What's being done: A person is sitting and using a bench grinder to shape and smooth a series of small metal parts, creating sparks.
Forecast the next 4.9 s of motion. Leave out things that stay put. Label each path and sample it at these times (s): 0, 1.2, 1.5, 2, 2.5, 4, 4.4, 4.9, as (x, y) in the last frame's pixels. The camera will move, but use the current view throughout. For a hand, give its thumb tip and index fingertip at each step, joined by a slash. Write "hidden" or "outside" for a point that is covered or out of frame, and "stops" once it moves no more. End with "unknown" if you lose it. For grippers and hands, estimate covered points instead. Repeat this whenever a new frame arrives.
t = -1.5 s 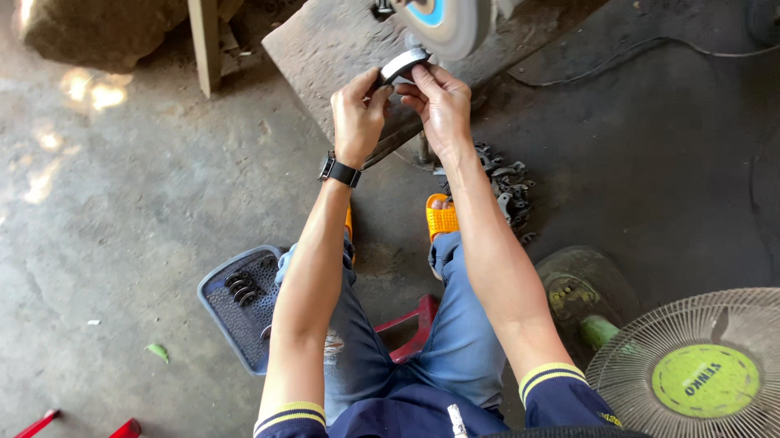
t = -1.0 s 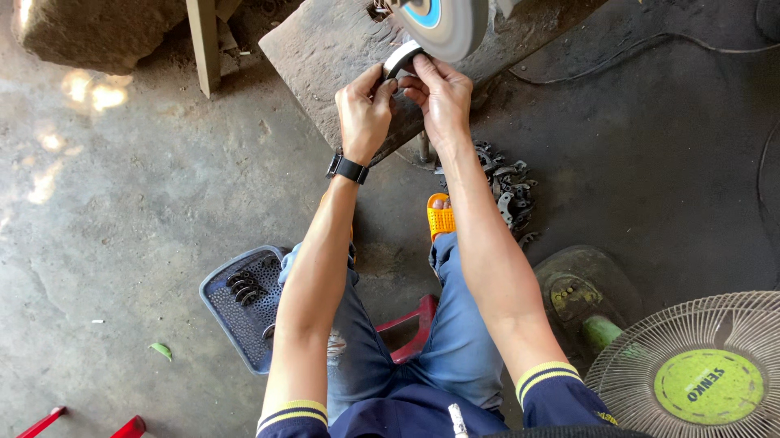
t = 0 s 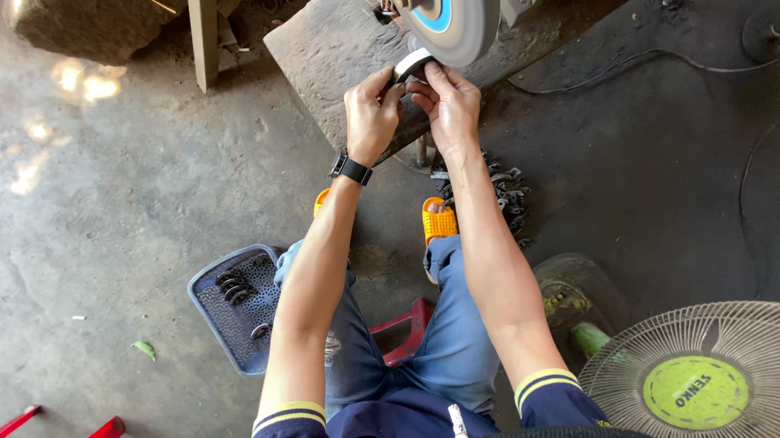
curved metal brake shoe: (412, 62) (410, 61) (406, 63) (441, 69) (442, 68) (455, 75) (458, 73) (437, 72)
left hand: (399, 87)/(386, 99) (395, 84)/(389, 88) (390, 86)/(388, 83) (434, 83)/(423, 94) (439, 76)/(438, 60) (450, 77)/(449, 86) (455, 75)/(451, 84) (431, 94)/(424, 79)
right hand: (428, 65)/(421, 60) (423, 64)/(415, 63) (418, 66)/(410, 62) (461, 63)/(458, 60) (466, 58)/(464, 55) (478, 55)/(477, 45) (485, 52)/(482, 44) (457, 68)/(451, 63)

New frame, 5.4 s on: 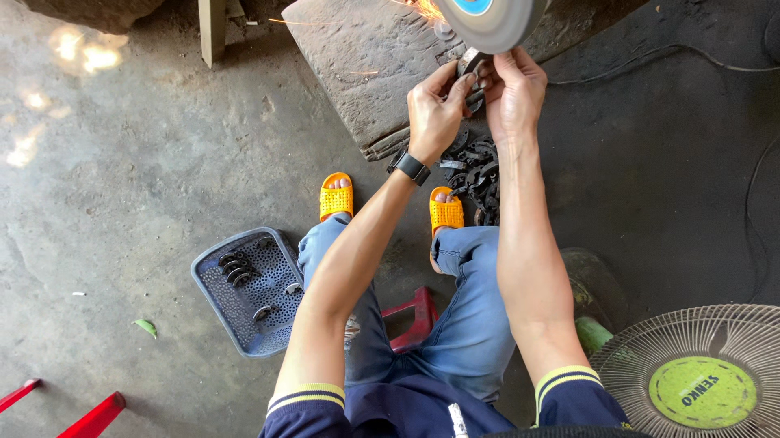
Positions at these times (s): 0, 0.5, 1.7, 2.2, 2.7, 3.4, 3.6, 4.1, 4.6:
curved metal brake shoe: (472, 61) (466, 62) (467, 57) (448, 61) (447, 46) (445, 48) (429, 46) (453, 56) (452, 48)
left hand: (471, 75)/(473, 70) (460, 85)/(457, 65) (466, 70)/(467, 73) (430, 82)/(430, 69) (436, 68)/(437, 59) (442, 63)/(442, 54) (412, 71)/(413, 59) (442, 75)/(432, 82) (445, 62)/(446, 52)
right hand: (496, 45)/(491, 53) (488, 56)/(484, 47) (488, 47)/(489, 46) (461, 66)/(457, 61) (466, 52)/(463, 46) (470, 52)/(469, 41) (443, 57)/(442, 45) (471, 57)/(471, 48) (477, 52)/(473, 45)

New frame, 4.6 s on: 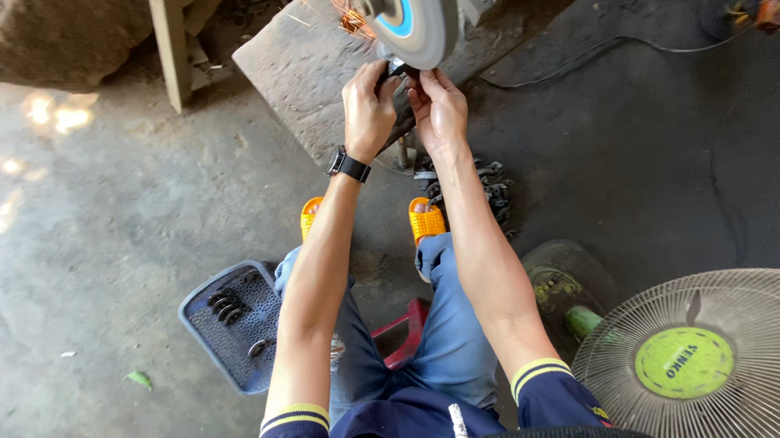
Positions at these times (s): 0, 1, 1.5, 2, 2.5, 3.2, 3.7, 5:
curved metal brake shoe: (397, 67) (379, 70) (378, 67) (383, 70) (378, 72) (380, 70) (379, 67) (409, 75)
left hand: (391, 80)/(391, 71) (369, 98)/(356, 114) (369, 95)/(356, 110) (374, 94)/(361, 106) (369, 94)/(357, 105) (368, 95)/(359, 105) (368, 90)/(363, 94) (399, 86)/(393, 107)
right hand: (422, 68)/(417, 61) (392, 72)/(389, 68) (391, 71)/(389, 69) (399, 71)/(396, 68) (395, 72)/(391, 70) (392, 73)/(387, 70) (395, 73)/(392, 69) (427, 75)/(423, 74)

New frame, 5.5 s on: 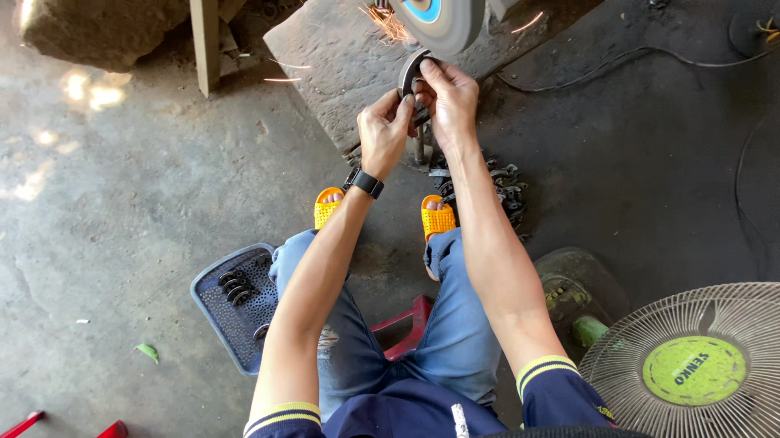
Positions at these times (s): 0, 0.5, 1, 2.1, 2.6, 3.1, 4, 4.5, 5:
curved metal brake shoe: (412, 68) (443, 60) (430, 63) (399, 249) (399, 263) (398, 260) (275, 278) (285, 270) (271, 263)
left hand: (409, 96)/(409, 116) (421, 73)/(420, 57) (415, 75)/(414, 68) (400, 300)/(389, 282) (396, 321)/(387, 302) (390, 316)/(381, 299) (281, 275)/(280, 281) (289, 268)/(286, 273) (299, 307)/(298, 312)
right hand: (423, 63)/(420, 64) (458, 65)/(458, 59) (450, 62)/(449, 56) (402, 247)/(400, 243) (400, 258)/(397, 253) (401, 251)/(399, 248) (495, 184)/(500, 182) (462, 183)/(467, 184) (497, 196)/(496, 196)

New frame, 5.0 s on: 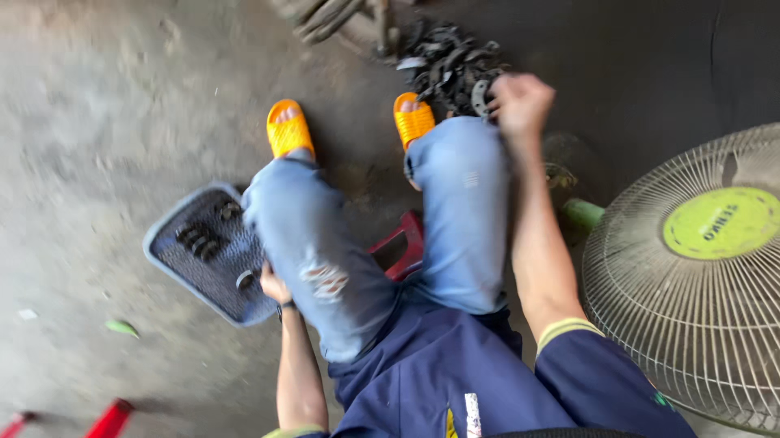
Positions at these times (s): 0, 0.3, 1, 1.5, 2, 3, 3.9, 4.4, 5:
curved metal brake shoe: hidden hidden (431, 82) (483, 45) (444, 114) outside outside outside outside
left hand: (281, 258)/(281, 263) (292, 307)/(290, 309) (296, 301)/(297, 297) (184, 222)/(173, 200) (448, 161)/(435, 132) outside/(421, 11) outside outside outside
right hand: (496, 84)/(495, 84) (449, 100)/(450, 101) (436, 80)/(444, 81) (500, 35)/(494, 39) (457, 75)/(454, 90) outside outside outside outside

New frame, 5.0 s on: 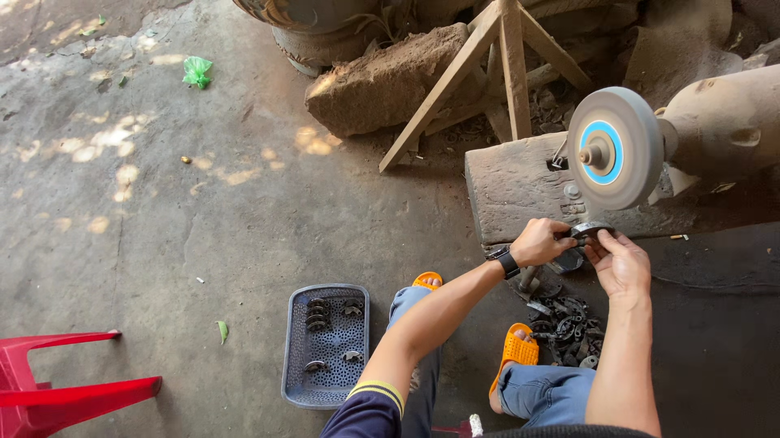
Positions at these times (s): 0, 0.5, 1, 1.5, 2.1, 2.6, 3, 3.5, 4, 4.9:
curved metal brake shoe: (590, 229) (590, 227) (594, 219) (581, 215) (585, 231) (591, 249) (586, 258) (586, 262) (580, 263) (594, 263)
left hand: (575, 241)/(554, 242) (574, 238)/(564, 238) (574, 227)/(577, 214) (574, 224)/(572, 220) (558, 268)/(552, 266) outside outside outside outside/(356, 433) outside
right hand: (600, 233)/(603, 230) (599, 230)/(604, 228) (600, 227)/(603, 222) (592, 216)/(596, 214) (596, 224)/(600, 235) (602, 247)/(605, 255) (598, 260)/(599, 266) (597, 266)/(597, 272) (595, 267)/(597, 272) (597, 269)/(599, 279)

